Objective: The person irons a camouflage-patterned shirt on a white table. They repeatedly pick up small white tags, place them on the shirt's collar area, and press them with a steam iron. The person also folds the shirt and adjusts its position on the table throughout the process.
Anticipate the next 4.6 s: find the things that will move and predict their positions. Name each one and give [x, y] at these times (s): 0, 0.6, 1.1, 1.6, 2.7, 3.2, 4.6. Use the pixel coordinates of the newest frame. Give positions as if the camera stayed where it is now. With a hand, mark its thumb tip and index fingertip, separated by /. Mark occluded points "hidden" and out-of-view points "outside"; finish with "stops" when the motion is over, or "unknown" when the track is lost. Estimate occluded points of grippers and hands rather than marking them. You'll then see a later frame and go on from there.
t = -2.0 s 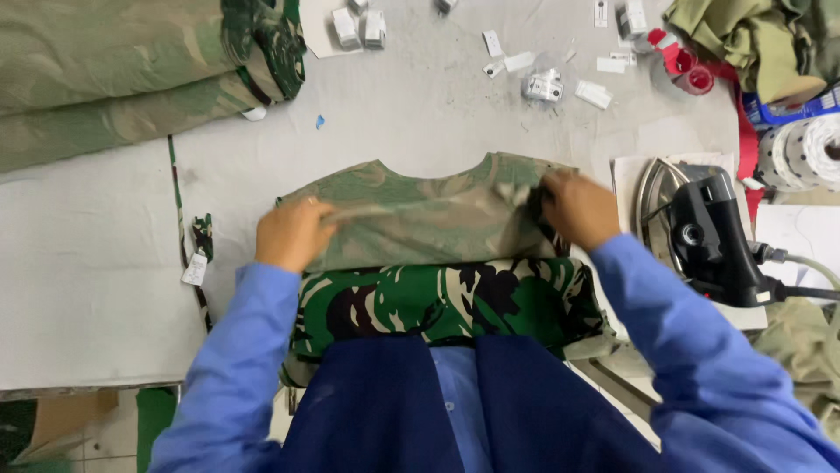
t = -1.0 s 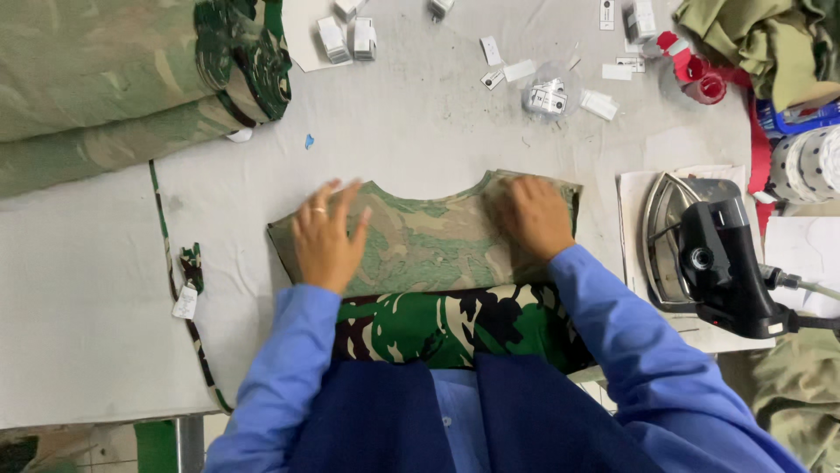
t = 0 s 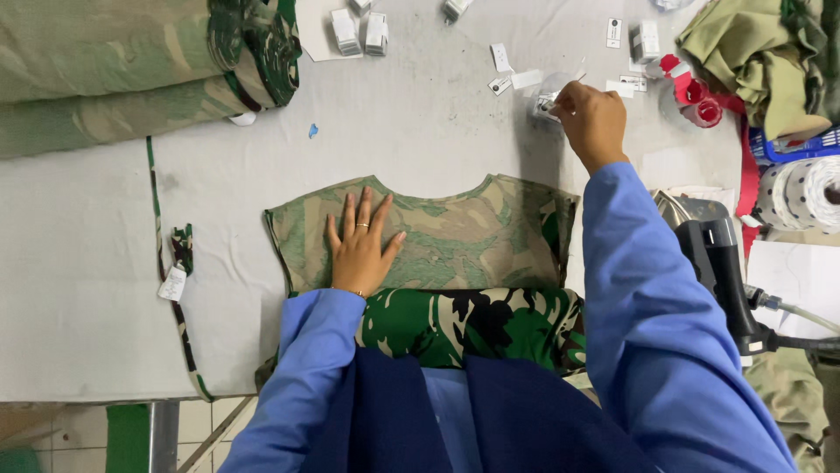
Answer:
black steam iron: [709, 269] [709, 269] [709, 269] [709, 269] [703, 266] [483, 234] [703, 274]
camouflage shirt panel: [459, 326] [459, 326] [459, 326] [459, 326] [459, 326] [459, 326] [435, 336]
small white tag: [549, 105] [431, 231] stops
left hand: [402, 236]/[389, 198] [384, 221]/[336, 196] [420, 243]/[361, 193] [419, 244]/[361, 193] [341, 211]/[311, 181] [307, 204]/[302, 203] [430, 337]/[421, 328]
right hand: [555, 111]/[561, 103] [442, 233]/[460, 218] [442, 237]/[472, 222] [443, 236]/[472, 224] [692, 224]/[734, 220] [431, 252]/[442, 221] [438, 325]/[453, 328]

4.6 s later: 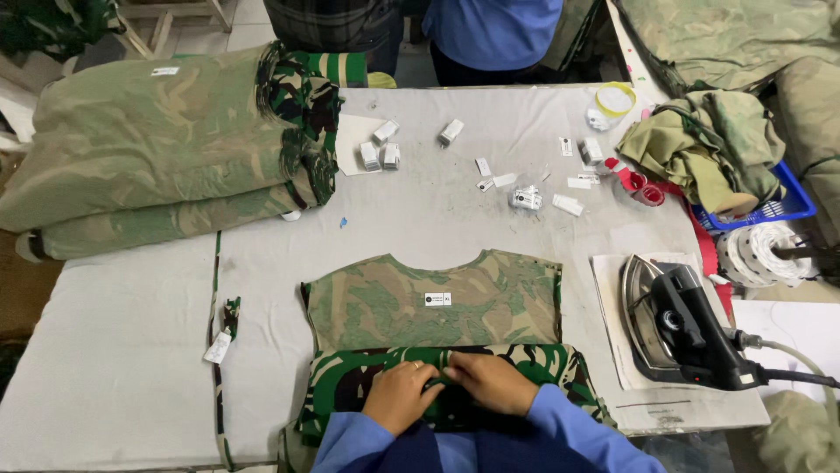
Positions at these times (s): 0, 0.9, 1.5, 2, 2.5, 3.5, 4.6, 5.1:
camouflage shirt panel: [444, 378] [439, 362] [436, 290] [438, 288] [435, 303] stops
camouflage shirt panel: hidden hidden [459, 329] [446, 321] [439, 337] [445, 367] stops
left hand: [441, 387]/[432, 379] [374, 375]/[345, 377] [378, 269]/[366, 267] [411, 297]/[415, 264] [367, 327]/[378, 314] [350, 275]/[313, 256] [394, 293]/[370, 262] [396, 293]/[372, 264]
right hand: [447, 373]/[461, 377] [519, 375]/[525, 361] [502, 267]/[510, 265] [464, 313]/[467, 294] [503, 351]/[507, 331] [529, 235]/[549, 216] [529, 200]/[529, 185] [519, 208]/[524, 196]

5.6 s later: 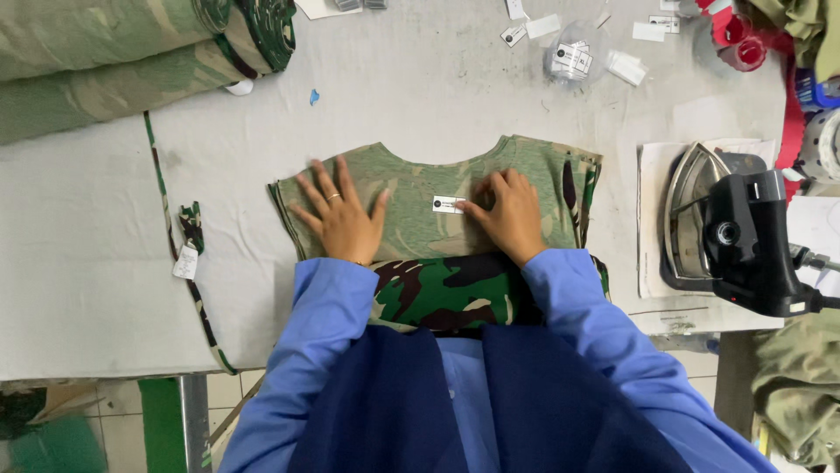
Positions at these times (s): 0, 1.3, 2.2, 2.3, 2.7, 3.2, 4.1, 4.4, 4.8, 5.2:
black steam iron: [732, 230] [732, 230] [732, 230] [732, 230] [732, 230] [732, 230] [483, 199] [710, 222] [732, 230] [732, 230]
left hand: [385, 195]/[339, 159] [429, 207]/[381, 154] [424, 211]/[372, 154] [426, 213]/[373, 154] [427, 212]/[374, 154] [410, 194]/[362, 151] [262, 181]/[243, 158] [249, 199]/[232, 182] [358, 226]/[352, 206] [421, 301]/[420, 288]
right hand: [462, 207]/[485, 196] [457, 201]/[483, 193] [455, 206]/[483, 195] [457, 205]/[486, 195] [457, 203]/[486, 194] [638, 172]/[679, 157] [434, 215]/[441, 175] [681, 164]/[709, 152] [453, 332]/[456, 305] [457, 318]/[469, 297]

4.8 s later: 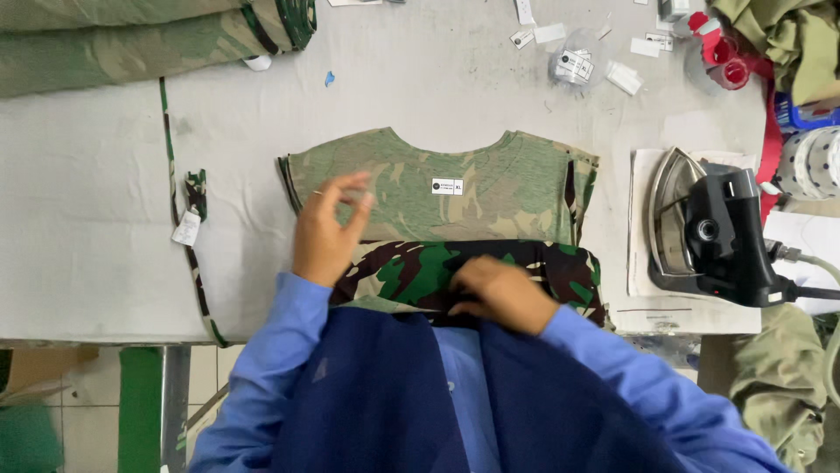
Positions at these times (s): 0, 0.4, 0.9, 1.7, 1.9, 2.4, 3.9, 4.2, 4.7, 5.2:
black steam iron: [711, 229] [711, 229] [711, 229] [711, 229] [711, 229] [711, 229] [711, 229] [711, 229] [719, 229] [524, 188]
camouflage shirt panel: [449, 279] [445, 281] [447, 203] stops
small white tag: hidden hidden hidden hidden [573, 56] [579, 65] [445, 191] stops
left hand: [369, 198]/[365, 177] [421, 282]/[421, 270] [356, 166]/[351, 160] [421, 212]/[418, 171] [398, 184]/[369, 147] [399, 184]/[367, 147] [430, 193]/[376, 148] [428, 195]/[377, 148] [395, 175]/[357, 146] [312, 158]/[305, 143]
right hand: [451, 313]/[455, 287] [456, 299]/[469, 280] [535, 161]/[543, 153] [512, 173]/[525, 144] [582, 63]/[587, 57] [577, 77]/[582, 63] [457, 195]/[485, 179] [456, 196]/[483, 179] [670, 169]/[712, 155] [487, 200]/[501, 161]

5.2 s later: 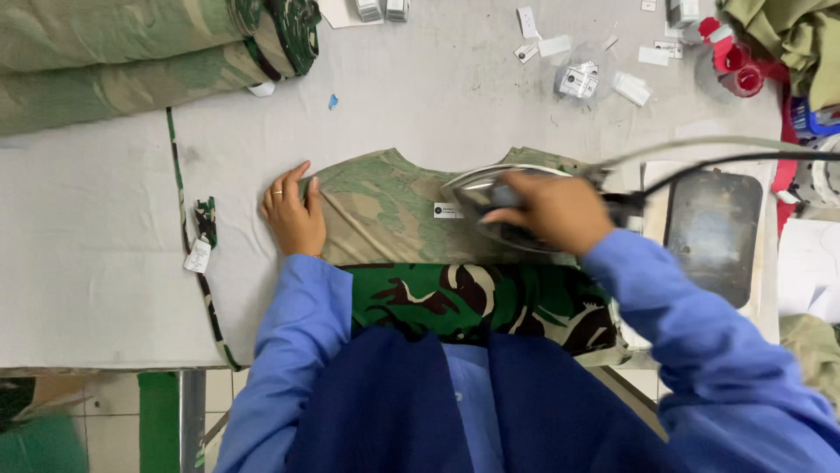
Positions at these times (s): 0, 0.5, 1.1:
black steam iron: [528, 210] [578, 210] [736, 247]
left hand: [314, 180]/[307, 165] [293, 181]/[288, 166] [352, 224]/[339, 204]
right hand: [489, 223]/[503, 182] [550, 187]/[573, 169] [605, 213]/[626, 188]

